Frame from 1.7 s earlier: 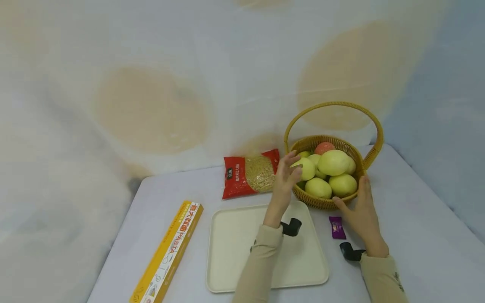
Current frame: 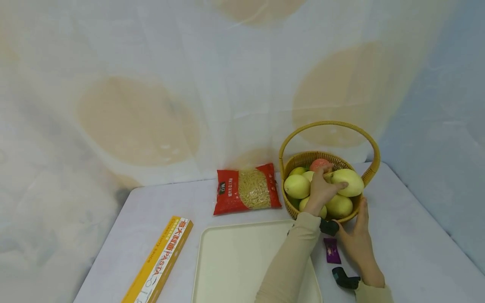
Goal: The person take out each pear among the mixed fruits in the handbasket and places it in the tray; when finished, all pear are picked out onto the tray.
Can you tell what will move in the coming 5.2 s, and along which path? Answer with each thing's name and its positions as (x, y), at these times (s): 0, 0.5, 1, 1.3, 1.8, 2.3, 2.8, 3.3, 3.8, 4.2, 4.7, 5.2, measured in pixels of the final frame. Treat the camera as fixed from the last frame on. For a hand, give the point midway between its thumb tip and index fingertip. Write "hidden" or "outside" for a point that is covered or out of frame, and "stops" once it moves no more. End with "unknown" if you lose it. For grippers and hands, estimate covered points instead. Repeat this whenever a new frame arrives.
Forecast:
pale yellow pear: (347, 183) (346, 183) (333, 180) (312, 183) (283, 205) (282, 220) (289, 231) stops
left hand: (342, 174) (349, 178) (336, 176) (315, 177) (285, 197) (284, 210) (287, 211) (287, 197) (296, 178) (293, 178) (296, 178) (307, 175)

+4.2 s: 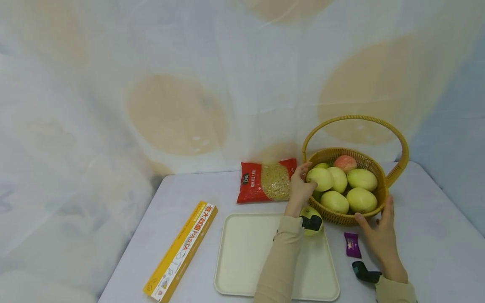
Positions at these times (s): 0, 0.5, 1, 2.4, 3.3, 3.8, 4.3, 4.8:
pale yellow pear: (320, 179) (320, 180) (326, 179) (289, 188) (283, 218) stops
left hand: (315, 172) (318, 172) (329, 170) (296, 181) (287, 206) (287, 195) (306, 178) (329, 166)

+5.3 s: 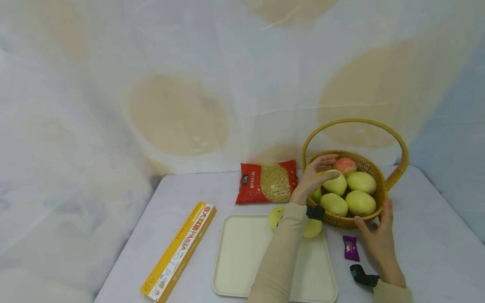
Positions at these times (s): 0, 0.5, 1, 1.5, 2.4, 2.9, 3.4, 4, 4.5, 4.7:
pale yellow pear: (335, 183) (335, 183) (335, 183) (335, 183) (335, 183) (334, 181) (334, 181) (337, 175) stops
left hand: (338, 165) (344, 164) (343, 163) (342, 165) (347, 169) (344, 175) (345, 178) (346, 169) stops

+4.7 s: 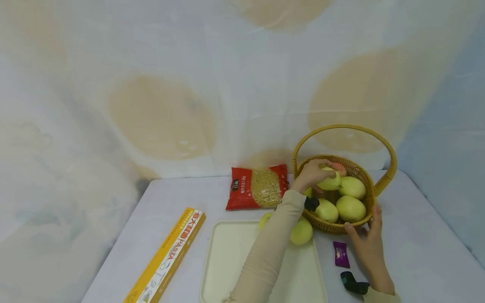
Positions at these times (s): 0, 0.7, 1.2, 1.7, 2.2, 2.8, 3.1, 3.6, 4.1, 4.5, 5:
pale yellow pear: (328, 178) (321, 179) (309, 179) (296, 193) (258, 211) (246, 221) (247, 222) (247, 224) (248, 226) stops
left hand: (338, 172) (329, 170) (315, 169) (301, 189) (261, 205) (248, 213) stops

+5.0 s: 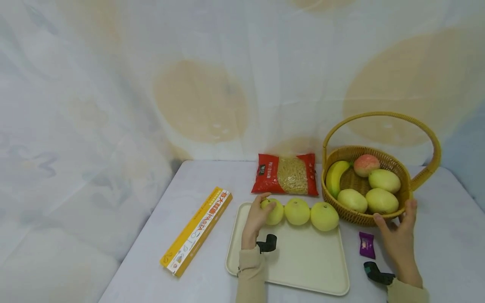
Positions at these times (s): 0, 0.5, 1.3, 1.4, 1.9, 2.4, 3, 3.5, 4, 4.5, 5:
pale yellow pear: (384, 181) (384, 181) (384, 181) (384, 181) (384, 181) (384, 181) (384, 181) (384, 181) (384, 181) (386, 182) (386, 171)
left hand: (273, 197) (282, 176) (356, 163) (359, 163) (370, 162) (373, 161) (379, 162) (377, 163) (386, 167) (393, 176) (394, 165)

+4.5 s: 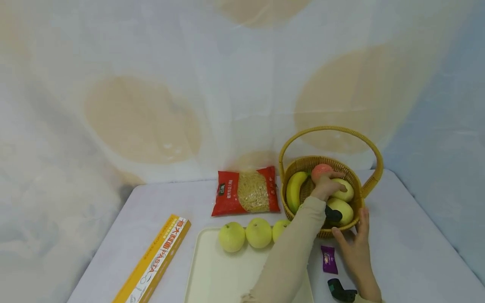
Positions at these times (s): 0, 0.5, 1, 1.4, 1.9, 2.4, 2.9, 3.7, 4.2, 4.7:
pale yellow pear: (340, 190) (339, 181) (336, 178) (324, 176) (315, 183) (295, 189) (264, 193) (199, 219) (205, 234) (206, 236)
left hand: (347, 183) (346, 173) (340, 167) (327, 163) (319, 169) (300, 175) (268, 179) (203, 205) (211, 220) (208, 205)

